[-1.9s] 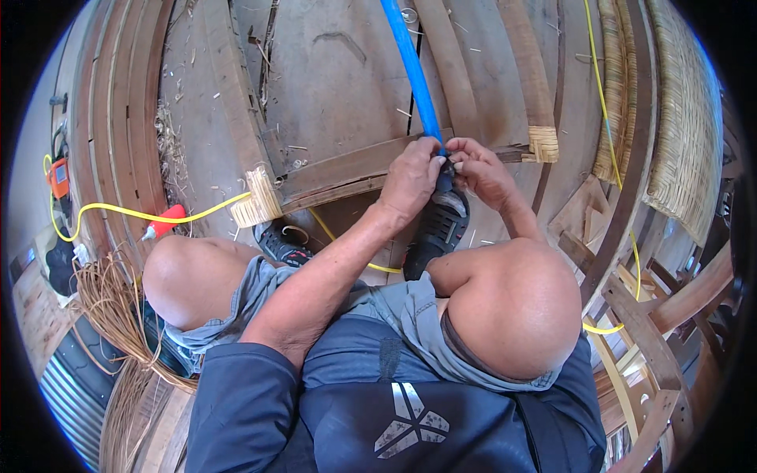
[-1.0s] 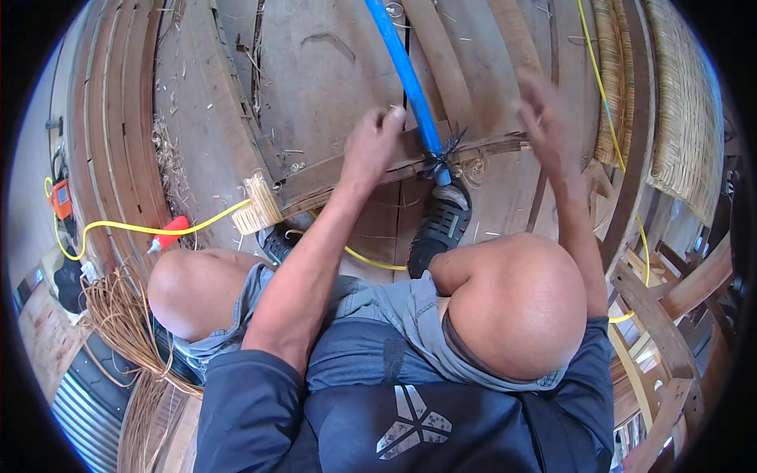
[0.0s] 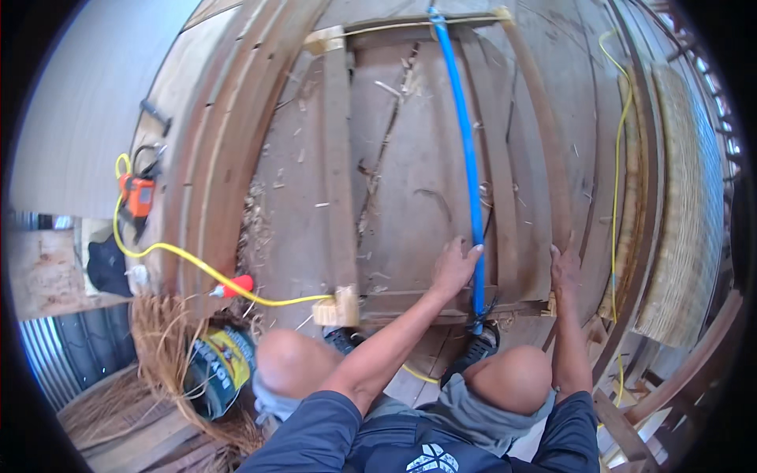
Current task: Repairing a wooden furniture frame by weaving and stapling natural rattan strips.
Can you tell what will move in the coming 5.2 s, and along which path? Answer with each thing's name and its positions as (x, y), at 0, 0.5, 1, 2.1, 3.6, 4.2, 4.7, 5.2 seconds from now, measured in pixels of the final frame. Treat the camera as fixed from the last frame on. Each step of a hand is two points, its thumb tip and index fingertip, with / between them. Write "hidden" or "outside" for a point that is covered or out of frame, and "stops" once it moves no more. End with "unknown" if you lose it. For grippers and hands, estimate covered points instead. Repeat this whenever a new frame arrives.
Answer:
left hand: (475, 245)/(462, 244) (251, 374)/(259, 366) (229, 461)/(243, 456) (84, 73)/(70, 101) outside outside outside outside
right hand: (554, 249)/(574, 233) (478, 359)/(492, 340) outside/(409, 446) (118, 67)/(149, 80) (248, 30)/(266, 33) (161, 138)/(162, 142) (166, 130)/(164, 138) (153, 174)/(155, 182)

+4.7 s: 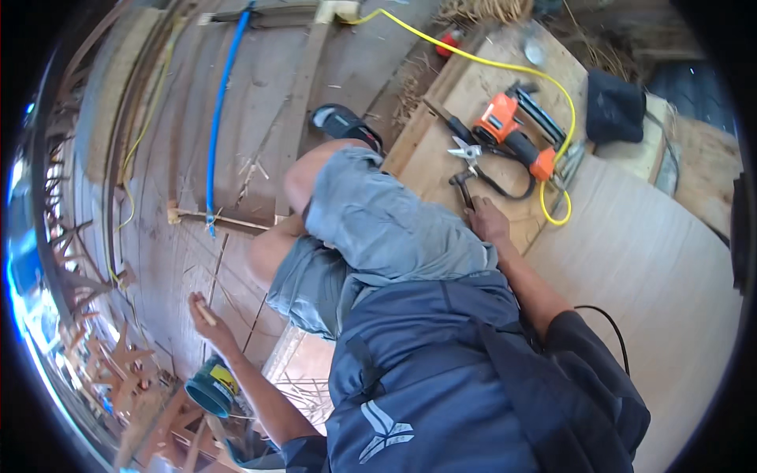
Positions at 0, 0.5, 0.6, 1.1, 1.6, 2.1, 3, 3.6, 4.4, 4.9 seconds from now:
long pale rattan strip: (208, 317) (239, 305) (250, 300) (317, 273) (300, 239) (306, 281) (306, 283) (293, 271) (309, 303) (300, 275)
dark-handled knife: (451, 122) (450, 121) (432, 104) (478, 89) (423, 225) (421, 209) (321, 295) (307, 314) (334, 293) (319, 285)
left hand: (199, 303)/(192, 295) (235, 377)/(232, 362) (305, 317)/(304, 300) (318, 315)/(310, 290) (306, 261)/(299, 244) (311, 266)/(304, 252) (307, 285)/(309, 276) (314, 297)/(322, 290) (334, 344)/(335, 337) (330, 317)/(324, 304)
right hand: (467, 212)/(475, 206) (466, 136)/(464, 125) (440, 110)/(437, 94) (509, 52)/(514, 38) (440, 200)/(425, 180) (412, 144)/(400, 143) (331, 270)/(319, 250) (313, 297)/(308, 291) (322, 286)/(323, 280) (315, 278)/(314, 267)

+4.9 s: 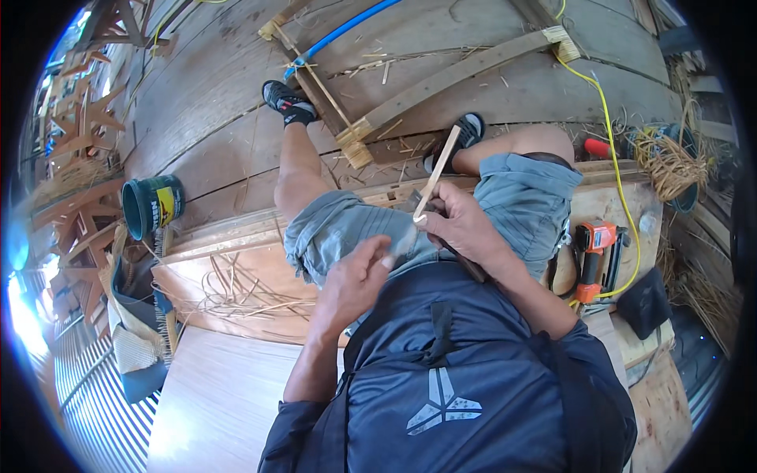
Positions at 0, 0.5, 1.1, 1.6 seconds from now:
long pale rattan strip: (421, 208) (441, 194) (539, 181) (521, 187)
dark-handled knife: (450, 240) (478, 217) (541, 202) (551, 171)
left hand: (388, 262)/(386, 244) (425, 223)/(440, 205) (516, 201)/(529, 195) (496, 207)/(506, 209)
right hand: (415, 219)/(415, 206) (452, 234)/(456, 204) (527, 200)/(532, 188) (544, 164)/(550, 163)

